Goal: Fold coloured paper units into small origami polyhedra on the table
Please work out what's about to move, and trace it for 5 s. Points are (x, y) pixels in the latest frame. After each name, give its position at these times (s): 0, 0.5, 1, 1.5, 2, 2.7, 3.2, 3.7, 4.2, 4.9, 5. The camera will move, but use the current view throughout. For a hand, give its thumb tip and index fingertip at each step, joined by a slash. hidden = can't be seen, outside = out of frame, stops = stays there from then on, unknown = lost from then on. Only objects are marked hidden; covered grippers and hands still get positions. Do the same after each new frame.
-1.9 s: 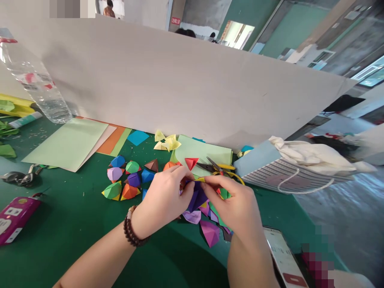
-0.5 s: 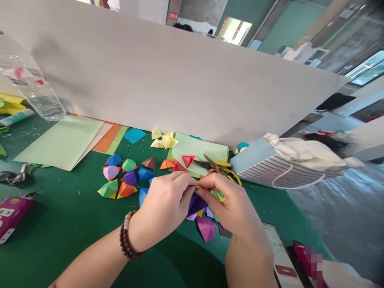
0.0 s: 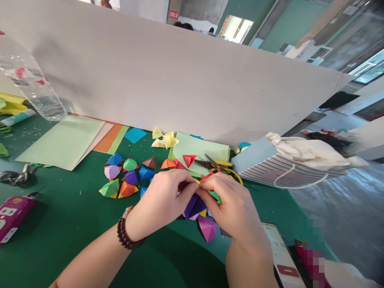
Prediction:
purple and yellow origami polyhedron: (195, 204) (195, 194) (194, 192) (194, 196) (192, 197) (192, 194) (190, 184) (173, 206) (177, 212) (172, 211) (173, 213)
left hand: (192, 184)/(196, 193) (194, 182)/(198, 180) (194, 181)/(196, 179) (191, 186)/(193, 188) (185, 185)/(188, 190) (186, 181)/(188, 187) (193, 177)/(196, 179) (170, 197)/(163, 208) (170, 206)/(164, 215) (166, 202)/(161, 214) (167, 204)/(161, 216)
right hand: (200, 187)/(202, 196) (204, 183)/(200, 185) (204, 182)/(197, 182) (201, 185)/(196, 187) (198, 187)/(197, 192) (193, 187)/(194, 191) (195, 182)/(199, 188) (180, 198)/(184, 206) (183, 206)/(186, 216) (178, 206)/(174, 206) (178, 207)/(175, 209)

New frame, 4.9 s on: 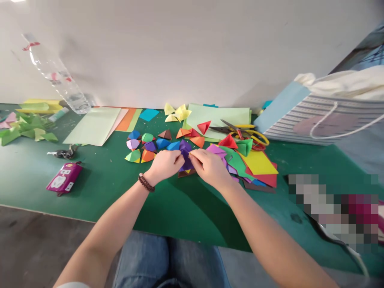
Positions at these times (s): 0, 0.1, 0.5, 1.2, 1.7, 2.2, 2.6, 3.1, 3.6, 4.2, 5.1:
purple and yellow origami polyhedron: (187, 163) (187, 164) (188, 168) (186, 173) (187, 174) (188, 171) (187, 169) (187, 169) (190, 168) (187, 171) (189, 167)
left hand: (180, 157)/(176, 166) (181, 158)/(176, 167) (183, 162)/(178, 166) (186, 162)/(190, 164) (192, 160)/(190, 162) (192, 159)/(190, 159) (190, 158)/(189, 159) (186, 156)/(190, 158) (187, 158)/(191, 159) (187, 162)/(191, 163) (187, 159)/(191, 158)
right hand: (192, 157)/(188, 160) (192, 158)/(190, 162) (193, 161)/(194, 170) (192, 165)/(194, 173) (191, 163)/(193, 168) (193, 160)/(195, 165) (191, 160)/(193, 163) (191, 162)/(190, 162) (193, 161)/(194, 165) (193, 163)/(191, 166) (194, 159)/(192, 160)

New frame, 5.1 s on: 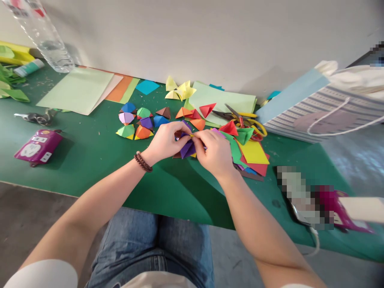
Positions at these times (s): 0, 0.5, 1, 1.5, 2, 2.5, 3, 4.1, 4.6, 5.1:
purple and yellow origami polyhedron: (187, 147) (189, 150) (190, 149) (189, 151) (186, 154) (188, 138) (192, 139) (190, 146) stops
left hand: (186, 138)/(190, 138) (186, 141)/(188, 141) (185, 142)/(190, 141) (185, 144)/(190, 144) (183, 145)/(184, 140) (179, 133)/(181, 130) (186, 142)/(191, 134) (188, 137)/(191, 136) stops
right hand: (194, 138)/(190, 140) (193, 140)/(191, 141) (194, 141)/(191, 144) (192, 142)/(189, 145) (191, 143)/(190, 148) (192, 137)/(195, 132) (195, 142)/(194, 133) (194, 140)/(193, 134) (197, 137)/(194, 139) (195, 138)/(196, 138)

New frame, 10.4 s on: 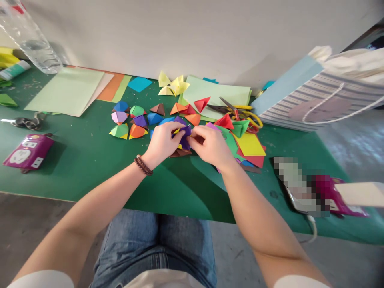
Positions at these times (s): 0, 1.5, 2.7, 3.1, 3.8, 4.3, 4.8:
purple and yellow origami polyhedron: (184, 138) (155, 159) (156, 161) (155, 159) (157, 147) (179, 134) (178, 136)
left hand: (182, 131)/(188, 128) (152, 157)/(158, 158) (154, 157)/(158, 159) (153, 157)/(158, 158) (159, 141)/(160, 139) (178, 130)/(183, 123) (177, 131)/(182, 123)
right hand: (189, 138)/(195, 145) (157, 164)/(160, 167) (160, 164)/(165, 168) (159, 164)/(162, 168) (174, 141)/(176, 132) (185, 133)/(183, 140) (189, 132)/(187, 140)

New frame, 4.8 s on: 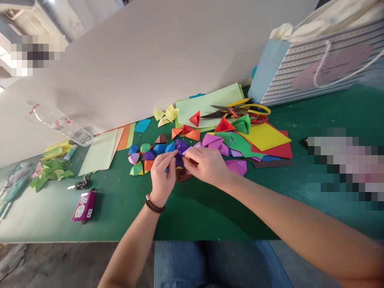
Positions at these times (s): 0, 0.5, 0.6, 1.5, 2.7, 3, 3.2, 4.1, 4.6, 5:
purple and yellow origami polyhedron: (179, 162) (176, 158) (175, 158) (174, 165) (175, 159) (175, 165) (175, 166) (178, 169) (179, 164) (155, 180)
left hand: (175, 160)/(178, 151) (171, 163)/(177, 172) (173, 164)/(175, 171) (174, 172)/(173, 174) (170, 165)/(167, 159) (168, 161)/(170, 161) (169, 161)/(170, 163) (177, 164)/(176, 166) (171, 162)/(172, 161) (147, 173)/(147, 176)
right hand: (186, 156)/(189, 163) (189, 157)/(180, 157) (188, 159)/(179, 159) (181, 162)/(181, 166) (179, 152)/(178, 151) (177, 157)/(176, 155) (176, 158)/(175, 158) (175, 163)/(177, 165) (178, 157)/(181, 160) (176, 156)/(177, 154)

